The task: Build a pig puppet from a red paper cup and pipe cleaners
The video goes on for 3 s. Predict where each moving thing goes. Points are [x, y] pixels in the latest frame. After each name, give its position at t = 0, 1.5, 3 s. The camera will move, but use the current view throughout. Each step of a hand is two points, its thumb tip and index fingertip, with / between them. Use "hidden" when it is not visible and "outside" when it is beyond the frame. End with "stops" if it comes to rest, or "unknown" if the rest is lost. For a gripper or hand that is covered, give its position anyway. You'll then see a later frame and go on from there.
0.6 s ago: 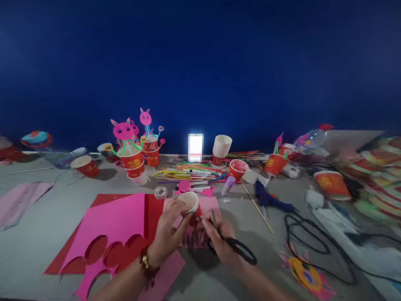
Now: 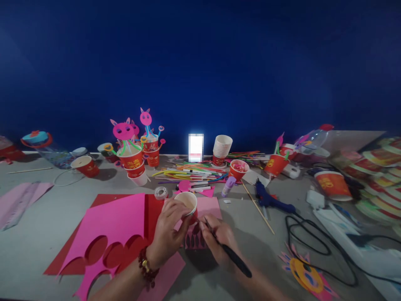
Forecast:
red paper cup: [187, 207] [192, 204] [198, 199]
black-handled scissors: [226, 248] [225, 241] [224, 239]
right hand: [201, 225]/[202, 235] [203, 216]/[202, 229] [201, 217]/[203, 230]

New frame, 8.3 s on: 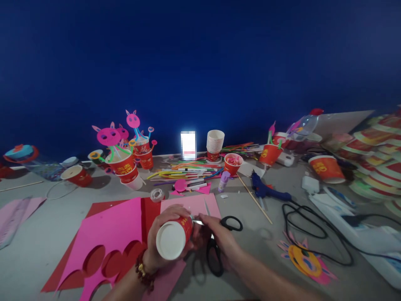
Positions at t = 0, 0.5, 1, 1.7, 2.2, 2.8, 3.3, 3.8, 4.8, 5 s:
red paper cup: [175, 235] [172, 226] [174, 221] [173, 219] [176, 222] [178, 224] [178, 226] [179, 228] [179, 221] [179, 221]
black-handled scissors: [214, 232] [218, 230] [217, 229] [216, 228] [216, 229] [216, 230] [214, 231] [213, 230] [219, 243] [224, 241]
left hand: [192, 243]/[179, 218] [184, 235]/[176, 213] [178, 228]/[182, 210] [171, 215]/[183, 208] [176, 215]/[188, 212] [175, 217]/[188, 215] [177, 224]/[189, 218] [179, 222]/[189, 221] [181, 214]/[189, 211] [182, 219]/[188, 213]

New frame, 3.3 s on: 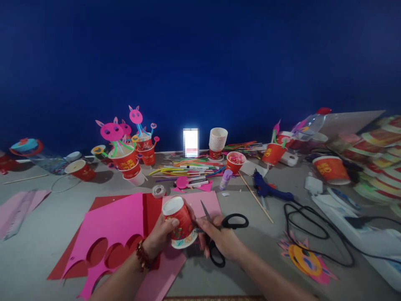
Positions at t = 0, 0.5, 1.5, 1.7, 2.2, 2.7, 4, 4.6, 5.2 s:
red paper cup: [180, 222] [180, 223] [180, 217] [181, 217] [181, 219] [181, 227] [192, 226] [194, 231] [195, 239]
black-handled scissors: [215, 227] [214, 227] [220, 240] [225, 238] [228, 232] [228, 241] [229, 227] [229, 231] [229, 232]
left hand: [179, 220]/[190, 214] [181, 218]/[191, 217] [183, 210]/[190, 208] [184, 215]/[189, 209] [186, 226]/[187, 206] [161, 197]/[186, 211] [190, 220]/[194, 220] [189, 216]/[192, 222] [188, 219]/[187, 230]
right hand: [196, 217]/[201, 242] [195, 219]/[203, 246] [201, 224]/[198, 225] [203, 222]/[205, 230] [203, 218]/[210, 228] [201, 227]/[201, 228] [200, 215]/[204, 216] [200, 217]/[203, 220] [201, 223]/[204, 227]

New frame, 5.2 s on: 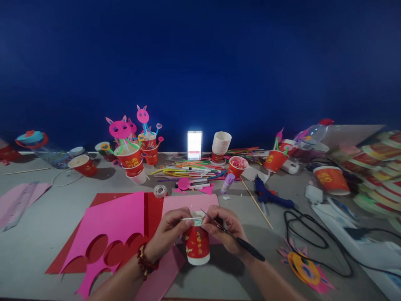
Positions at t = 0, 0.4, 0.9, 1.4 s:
red paper cup: [197, 240] [195, 228] [192, 220] [194, 219]
black-handled scissors: [232, 235] [246, 221] [240, 209] [232, 225]
left hand: [191, 220]/[189, 231] [184, 215]/[183, 226] [188, 223]/[185, 202] [192, 231]/[187, 197]
right hand: [204, 224]/[207, 229] [219, 199]/[219, 202] [220, 194]/[218, 194] [207, 211]/[202, 208]

